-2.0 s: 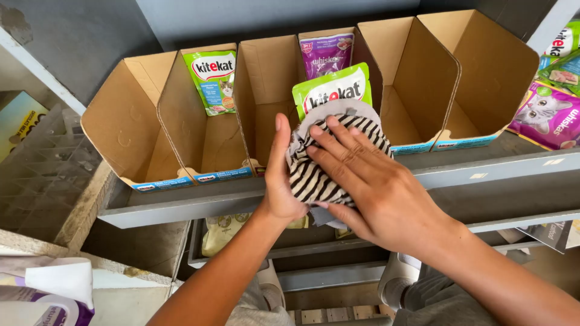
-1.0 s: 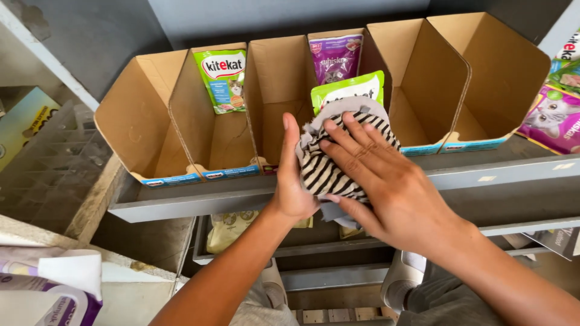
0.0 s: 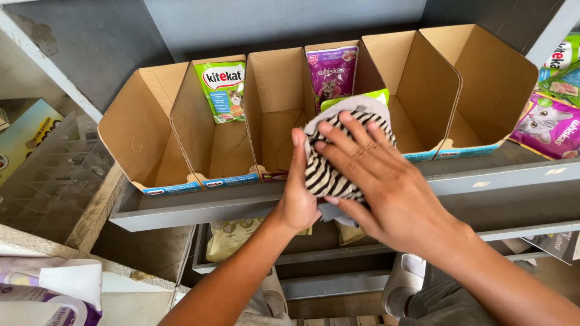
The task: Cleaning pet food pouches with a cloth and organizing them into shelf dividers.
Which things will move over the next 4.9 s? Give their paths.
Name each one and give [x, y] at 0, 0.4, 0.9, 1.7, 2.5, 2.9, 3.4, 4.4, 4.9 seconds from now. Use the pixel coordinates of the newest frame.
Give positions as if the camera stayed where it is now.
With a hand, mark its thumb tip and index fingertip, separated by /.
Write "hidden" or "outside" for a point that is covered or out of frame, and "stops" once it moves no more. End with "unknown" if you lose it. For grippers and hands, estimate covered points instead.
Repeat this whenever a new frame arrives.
green Kitekat pouch: [362, 97] [331, 101] [321, 105] [330, 98] [318, 109] [332, 99] [324, 104] [317, 106] [335, 109]
black and white striped cloth: [344, 154] [339, 158] [347, 142] [329, 156] [351, 143] [340, 159] [338, 153] [347, 136] [336, 168]
left hand: [297, 137]/[346, 120] [267, 133]/[334, 115] [281, 129]/[346, 114] [263, 126]/[331, 120] [263, 123]/[337, 102] [271, 128]/[335, 119] [262, 129]/[336, 115] [273, 129]/[347, 112] [264, 123]/[336, 113]
right hand: [334, 199]/[324, 146] [333, 190]/[335, 132] [337, 184]/[336, 124] [325, 196]/[319, 142] [343, 176]/[349, 122] [329, 199]/[331, 141] [332, 185]/[335, 131] [335, 175]/[339, 114] [332, 214]/[316, 165]

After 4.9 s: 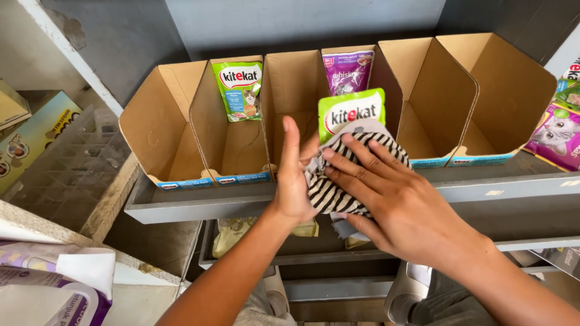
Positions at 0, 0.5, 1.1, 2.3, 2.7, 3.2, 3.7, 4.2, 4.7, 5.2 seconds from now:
green Kitekat pouch: [352, 114] [337, 109] [331, 113] [341, 110] [345, 115] [324, 117] [336, 114] [333, 110] [326, 112] [317, 116]
black and white striped cloth: [352, 172] [355, 156] [347, 165] [349, 166] [344, 174] [353, 161] [344, 178] [348, 155] [346, 166] [332, 177]
left hand: [282, 125]/[352, 118] [270, 127]/[346, 114] [263, 129]/[337, 116] [273, 129]/[344, 126] [277, 128]/[347, 124] [265, 128]/[337, 114] [276, 131]/[338, 127] [275, 130]/[343, 120] [269, 131]/[330, 121] [282, 125]/[330, 98]
right hand: [346, 217]/[332, 168] [345, 195]/[347, 139] [340, 201]/[343, 146] [339, 215]/[330, 162] [339, 221]/[324, 168] [343, 201]/[342, 146] [336, 225]/[325, 169] [345, 196]/[343, 141] [335, 212]/[334, 155] [336, 219]/[321, 165]

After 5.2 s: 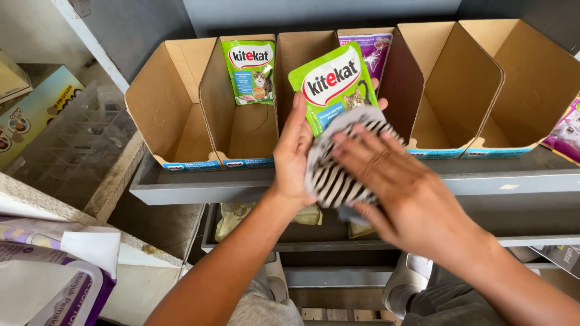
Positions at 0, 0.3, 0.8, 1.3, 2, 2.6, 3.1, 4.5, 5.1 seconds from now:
green Kitekat pouch: [336, 93] [334, 92] [321, 91] [325, 92] stops
black and white striped cloth: [349, 158] [351, 168] [373, 145] [353, 168] [357, 163] [353, 166] [373, 149] [379, 143] [360, 160]
left hand: [299, 100]/[352, 74] [292, 108]/[312, 87] [287, 96]/[327, 74] [290, 97]/[343, 74] [290, 99]/[325, 82] [292, 97]/[328, 79] [293, 97]/[333, 78] [295, 91]/[345, 59] [290, 101]/[329, 84]
right hand: [350, 203]/[338, 146] [346, 215]/[332, 161] [357, 189]/[364, 129] [346, 214]/[335, 156] [355, 204]/[349, 150] [345, 212]/[338, 152] [359, 190]/[360, 133] [363, 185]/[368, 129] [350, 203]/[347, 146]

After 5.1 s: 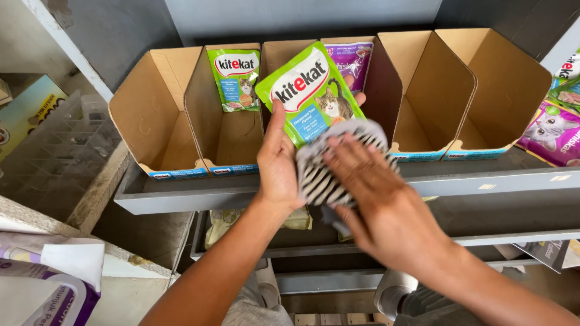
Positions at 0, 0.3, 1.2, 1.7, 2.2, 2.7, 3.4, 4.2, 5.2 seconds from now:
green Kitekat pouch: [310, 98] [317, 99] [342, 103] [335, 119] [371, 94] [332, 110] [333, 105] [337, 97] [306, 104]
black and white striped cloth: [343, 166] [339, 178] [349, 169] [375, 127] [353, 151] [367, 137] [370, 144] [363, 154] [353, 163]
left hand: [273, 110]/[312, 93] [279, 109]/[299, 90] [273, 108]/[348, 105] [286, 114]/[368, 99] [298, 123]/[361, 119] [279, 114]/[361, 100] [275, 108]/[350, 97] [303, 113]/[345, 104] [267, 108]/[302, 90]
right hand: [335, 208]/[329, 153] [332, 224]/[320, 167] [348, 217]/[321, 171] [367, 163]/[369, 107] [339, 200]/[327, 143] [359, 168]/[366, 112] [357, 181]/[362, 123] [351, 202]/[345, 142] [344, 208]/[331, 154]

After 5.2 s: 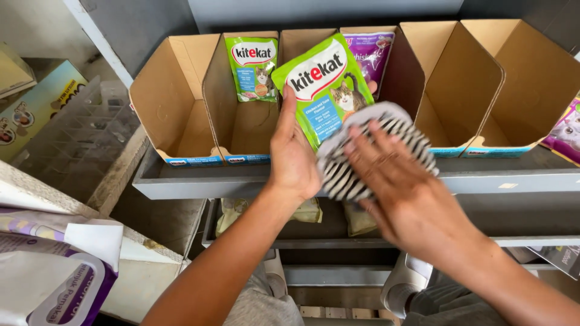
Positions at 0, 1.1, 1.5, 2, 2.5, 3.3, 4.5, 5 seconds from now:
green Kitekat pouch: [324, 92] [350, 94] [375, 83] [355, 94] [381, 82] [389, 88] [420, 66] [414, 82]
black and white striped cloth: [372, 154] [382, 131] [377, 140] [389, 129] [384, 134] [430, 149] [381, 122] [379, 139]
left hand: [285, 95]/[320, 78] [297, 99]/[372, 90] [317, 111]/[380, 105] [318, 112]/[388, 101] [317, 107]/[386, 100] [351, 108]/[338, 47] [309, 109]/[376, 92] [319, 117]/[379, 108]
right hand: [360, 200]/[350, 144] [367, 173]/[371, 115] [362, 191]/[358, 128] [378, 163]/[383, 102] [364, 177]/[375, 115] [411, 153]/[414, 121] [360, 169]/[368, 107] [357, 191]/[353, 134]

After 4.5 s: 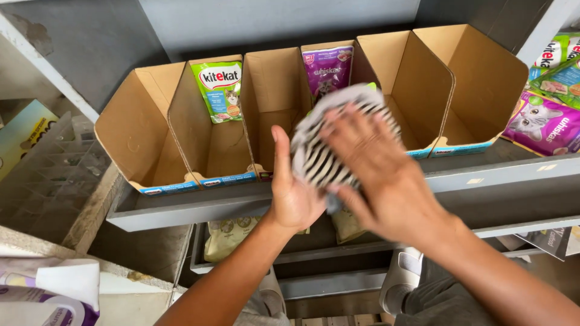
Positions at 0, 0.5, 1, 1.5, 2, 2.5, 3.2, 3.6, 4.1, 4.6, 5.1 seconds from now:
green Kitekat pouch: [372, 87] [370, 101] [321, 137] [347, 102] [318, 119] [334, 112] [339, 107] [323, 118] [352, 108] [331, 200] [328, 116]
black and white striped cloth: [343, 140] [342, 157] [362, 134] [342, 157] [356, 142] [336, 167] [339, 160] [350, 143] [338, 157] [352, 148] [354, 148]
left hand: [274, 134]/[336, 112] [286, 139]/[342, 126] [273, 132]/[353, 112] [285, 136]/[339, 128] [289, 130]/[327, 107] [280, 136]/[337, 131] [280, 137]/[335, 129] [282, 136]/[353, 122] [289, 136]/[346, 128] [301, 137]/[352, 122] [282, 132]/[353, 123]
right hand: [329, 186]/[328, 128] [329, 208]/[317, 154] [349, 170]/[355, 117] [332, 205]/[322, 150] [343, 179]/[347, 127] [332, 211]/[323, 157] [338, 200]/[329, 147] [342, 183]/[343, 127] [338, 205]/[325, 152] [343, 199]/[329, 143] [348, 193]/[335, 139]

